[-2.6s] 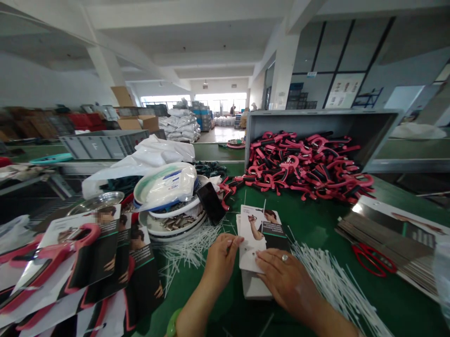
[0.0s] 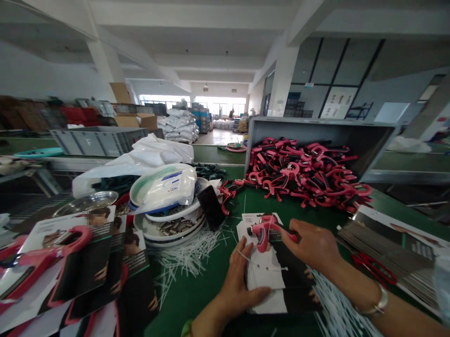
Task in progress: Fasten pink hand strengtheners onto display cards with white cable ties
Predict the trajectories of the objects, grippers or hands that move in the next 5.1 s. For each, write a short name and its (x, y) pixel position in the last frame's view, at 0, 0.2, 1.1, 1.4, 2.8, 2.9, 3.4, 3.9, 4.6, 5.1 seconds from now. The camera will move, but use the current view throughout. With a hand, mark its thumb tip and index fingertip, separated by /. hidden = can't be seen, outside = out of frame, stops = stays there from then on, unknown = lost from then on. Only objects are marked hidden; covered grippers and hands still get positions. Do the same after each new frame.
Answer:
pink and black hand strengthener: (271, 230) (271, 225) (269, 243) (270, 245) (273, 250) (273, 251) (273, 251) (274, 250) (274, 250) (278, 254)
white cable tie: (266, 216) (266, 216) (266, 216) (266, 216) (271, 237) (271, 238) (272, 239) (273, 240) (274, 239) (276, 231)
left hand: (268, 293)/(254, 246) (268, 293)/(257, 250) (266, 292)/(245, 240) (256, 239)/(253, 229) (269, 236)/(274, 238) (268, 237)/(274, 238) (268, 237)/(273, 239) (269, 238)/(274, 240) (272, 246)/(277, 241) (279, 239)/(281, 244)
right hand: (282, 227)/(294, 234) (287, 216)/(287, 214) (288, 253)/(283, 243) (290, 259)/(283, 254) (274, 240)/(273, 245) (274, 241)/(273, 247) (275, 244)/(276, 250) (275, 244)/(276, 251) (270, 242)/(275, 248) (270, 244)/(264, 243)

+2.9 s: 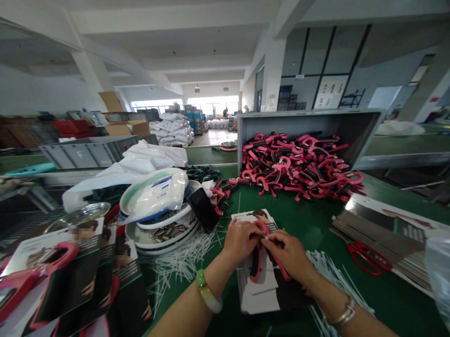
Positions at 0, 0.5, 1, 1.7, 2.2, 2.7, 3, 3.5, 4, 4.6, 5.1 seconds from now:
white cable tie: (262, 235) (263, 236) (264, 237) (265, 236) (265, 228) (262, 242) (265, 243) (269, 247) hidden hidden hidden
left hand: (259, 235)/(265, 235) (259, 235)/(264, 236) (260, 236)/(265, 237) (262, 243)/(267, 238) (266, 236)/(270, 241) (258, 251)/(255, 237) (263, 248)/(258, 240) (267, 243)/(264, 240) (252, 241)/(248, 236) (250, 267)/(256, 261) (248, 270)/(256, 261)
right hand: (263, 238)/(264, 244) (265, 241)/(267, 247) (264, 241)/(266, 248) (261, 240)/(266, 245) (261, 242)/(255, 240) (267, 245)/(262, 249) (275, 262)/(268, 266) (276, 253)/(274, 261) (283, 273)/(281, 275) (263, 264)/(263, 267) (265, 262)/(264, 265)

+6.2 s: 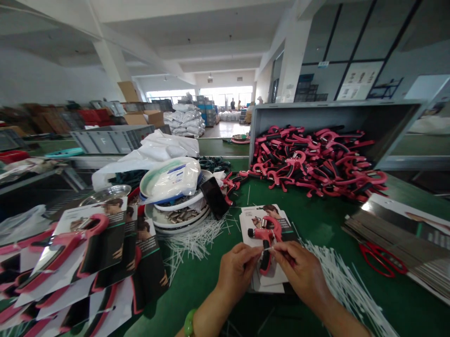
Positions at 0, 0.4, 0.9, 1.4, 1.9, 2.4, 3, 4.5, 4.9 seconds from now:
pink and black hand strengthener: (271, 240) (270, 239) (270, 239) (271, 238) (271, 237) (273, 237) (273, 230) (272, 233) (277, 232)
printed display card: (271, 248) (270, 247) (270, 249) (270, 247) (270, 246) (272, 247) (275, 241) (278, 246) (281, 246)
red-handled scissors: (380, 257) (380, 257) (380, 257) (380, 257) (380, 257) (380, 257) (380, 257) (371, 250) (356, 242)
white cable tie: (268, 249) (268, 249) (270, 250) (271, 251) (272, 255) (279, 257) (268, 242) (254, 238) hidden
left hand: (256, 255)/(264, 249) (255, 256)/(264, 250) (259, 255)/(266, 253) (261, 255)/(271, 253) (270, 255)/(273, 252) (276, 259)/(279, 258) (263, 251)/(262, 244) (259, 240)/(255, 238) (273, 240)/(273, 240)
right hand: (274, 250)/(272, 251) (274, 251)/(273, 251) (275, 252)/(271, 253) (279, 258)/(272, 252) (282, 263)/(271, 257) (286, 255)/(280, 260) (275, 237)/(271, 237) (375, 252)/(368, 255) (359, 255)/(346, 231)

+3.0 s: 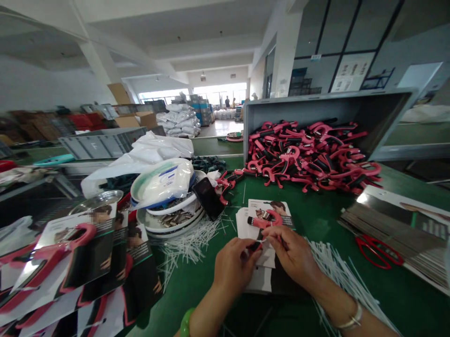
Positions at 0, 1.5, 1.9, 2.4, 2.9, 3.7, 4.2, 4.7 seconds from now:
printed display card: (268, 241) (272, 245) (275, 245) (274, 246) (276, 244) (276, 246) (274, 247) (272, 248)
red-handled scissors: (375, 250) (366, 242) (351, 236) (322, 261) (321, 255) (310, 255) (314, 265) (286, 246)
white cable tie: (261, 242) (248, 239) hidden hidden hidden hidden (254, 243) (255, 243)
left hand: (257, 251)/(256, 244) (252, 240)/(249, 238) (267, 239)/(267, 239) (264, 234)/(265, 241) (265, 234)/(265, 243) (263, 236)/(263, 243) (235, 224)/(232, 217) (253, 240)/(251, 238)
right hand: (268, 237)/(264, 236) (370, 244)/(364, 247) (354, 248)/(340, 225) (297, 256)/(304, 262) (297, 247)/(300, 260) (289, 250)/(297, 259) (296, 269)/(301, 266) (279, 265)/(282, 253)

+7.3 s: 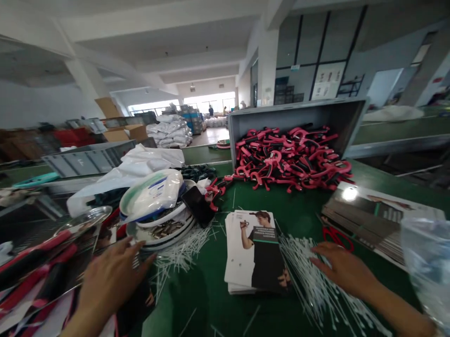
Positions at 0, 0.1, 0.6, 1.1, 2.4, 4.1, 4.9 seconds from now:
printed display card: (255, 249) (255, 249) (253, 248) (251, 250) (242, 233) (228, 244) (242, 245)
white cable tie: hidden hidden hidden (289, 238) (270, 239) (239, 227) (240, 232)
left hand: (157, 253)/(150, 244) (187, 250)/(183, 242) (233, 246)/(223, 251) (241, 246)/(237, 246) (256, 251)/(255, 244) (225, 237)/(229, 245) (225, 238)/(227, 244)
right hand: (314, 255)/(310, 253) (308, 253)/(308, 255) (309, 240)/(309, 246) (294, 246)/(294, 248) (255, 237)/(256, 243) (242, 237)/(232, 243) unknown

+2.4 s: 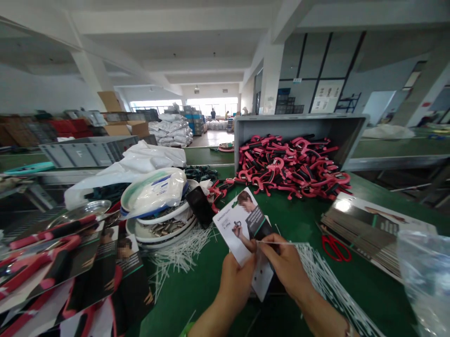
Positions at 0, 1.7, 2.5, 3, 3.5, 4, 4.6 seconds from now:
printed display card: (245, 236) (231, 246) (245, 248) (247, 249) (253, 250) (250, 246) (251, 247)
white cable tie: (276, 243) (246, 230) (246, 235) (246, 237) (255, 238) (244, 209) (251, 211)
left hand: (262, 254)/(260, 247) (231, 239)/(235, 247) (231, 240)/(232, 246) (246, 242)/(242, 246) (246, 239)/(240, 226) (238, 249)/(229, 239) (236, 248)/(230, 247)
right hand: (261, 240)/(261, 246) (248, 240)/(239, 245) unknown

